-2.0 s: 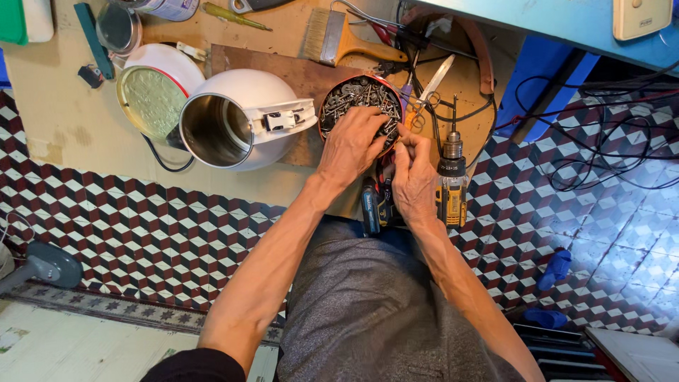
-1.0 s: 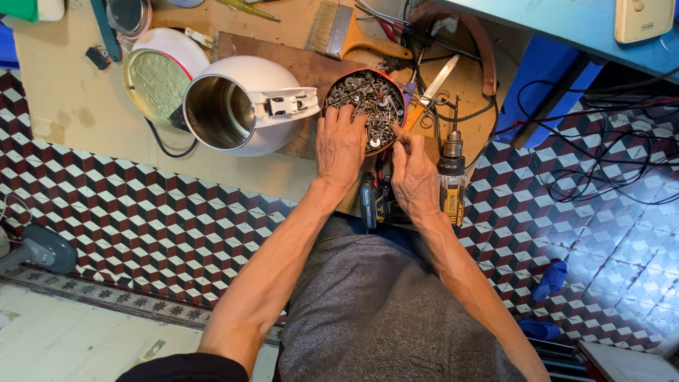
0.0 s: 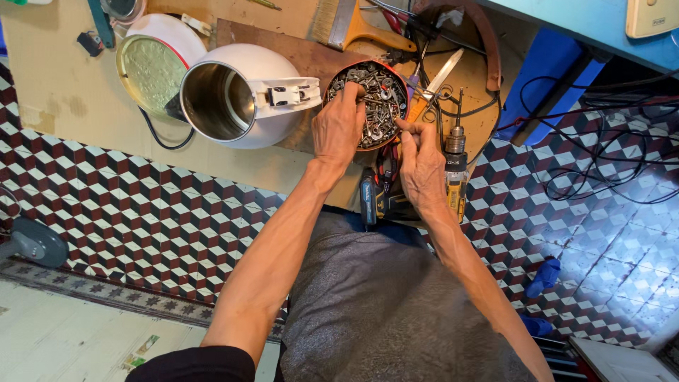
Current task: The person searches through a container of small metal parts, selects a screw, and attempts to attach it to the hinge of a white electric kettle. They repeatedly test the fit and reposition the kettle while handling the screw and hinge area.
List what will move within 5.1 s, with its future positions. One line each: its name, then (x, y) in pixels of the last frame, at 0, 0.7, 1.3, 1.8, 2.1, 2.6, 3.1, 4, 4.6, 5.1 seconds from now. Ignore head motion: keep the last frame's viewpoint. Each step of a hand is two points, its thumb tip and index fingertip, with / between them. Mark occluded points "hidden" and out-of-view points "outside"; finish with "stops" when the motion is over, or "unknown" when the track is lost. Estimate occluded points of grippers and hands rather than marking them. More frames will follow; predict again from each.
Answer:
small metal screw: (398, 121) (394, 120) (411, 124) (414, 138) (415, 139) (393, 145) (384, 150) (383, 153) (388, 147) (376, 145)
small metal nut: hidden hidden hidden hidden hidden (362, 114) (373, 119) (375, 121) (367, 131) (352, 146)
left hand: (364, 106)/(358, 95) (376, 118)/(364, 100) (381, 122)/(380, 115) (382, 117)/(377, 110) (381, 113)/(372, 112) (358, 115)/(357, 108) (361, 123)/(368, 117) (362, 128)/(369, 108) (354, 133)/(360, 124) (344, 151)/(348, 135)
right hand: (408, 133)/(403, 125) (405, 123)/(407, 119) (424, 126)/(423, 126) (426, 141)/(425, 143) (428, 142)/(425, 144) (416, 143)/(411, 146) (407, 147)/(402, 147) (402, 155)/(401, 149) (403, 148)/(396, 139) (387, 147)/(388, 136)

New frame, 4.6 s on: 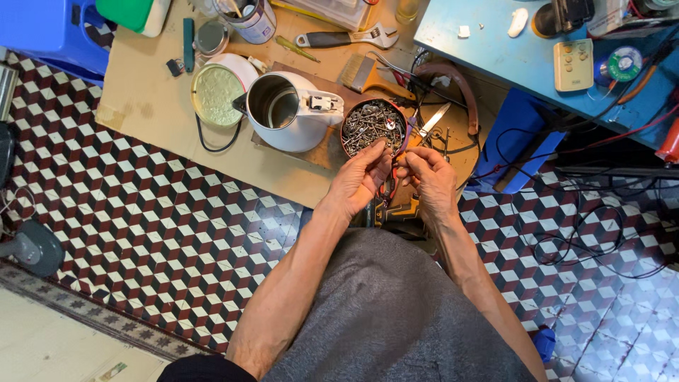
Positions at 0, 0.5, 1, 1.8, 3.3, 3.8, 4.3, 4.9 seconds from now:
small metal screw: (401, 156) (392, 155) (389, 157) (387, 152) (399, 166) (396, 169) (392, 173) (389, 176)
small metal nut: (386, 145) (374, 156) (378, 162) (382, 152) hidden hidden hidden hidden
left hand: (377, 146)/(381, 142) (368, 157)/(371, 150) (368, 161)/(375, 159) (372, 152)/(380, 147) (385, 149)/(386, 144) (382, 142)/(379, 139) (371, 143)/(369, 138) (392, 164)/(394, 153)
right hand: (412, 155)/(407, 152) (400, 155)/(401, 151) (406, 163)/(400, 154) (410, 155)/(406, 148) (399, 168)/(399, 169) (396, 170)/(395, 171) (394, 174)/(392, 175) (390, 176)/(389, 177)

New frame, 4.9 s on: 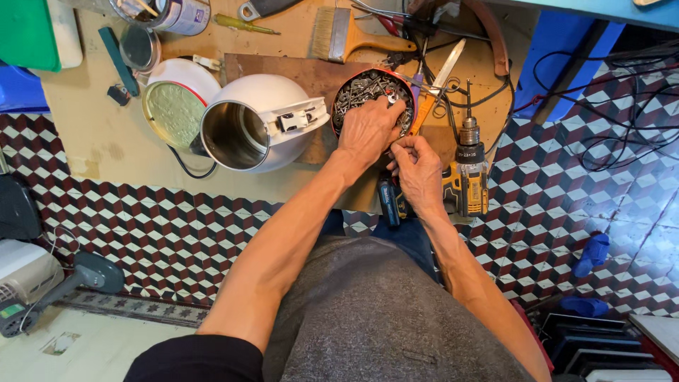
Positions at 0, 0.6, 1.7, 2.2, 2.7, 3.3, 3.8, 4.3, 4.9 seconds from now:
small metal screw: (393, 145) (397, 144) (390, 145) (390, 148) (391, 147) (390, 147) (390, 148) (403, 133) (405, 123)
left hand: (395, 128)/(394, 114) (405, 122)/(405, 110) (370, 120)/(370, 103) (387, 137)/(378, 123) (389, 134)/(388, 126) (395, 133)/(395, 124) (388, 125)/(386, 122) (379, 144)/(376, 122) (376, 136)/(375, 119)
right hand: (394, 146)/(394, 146) (395, 146)/(393, 147) (393, 145)/(393, 147) (394, 149)/(393, 149) (394, 149)/(392, 149) (393, 149)/(393, 150) (394, 149)/(393, 150) (408, 136)/(406, 135) (409, 123)/(407, 123)

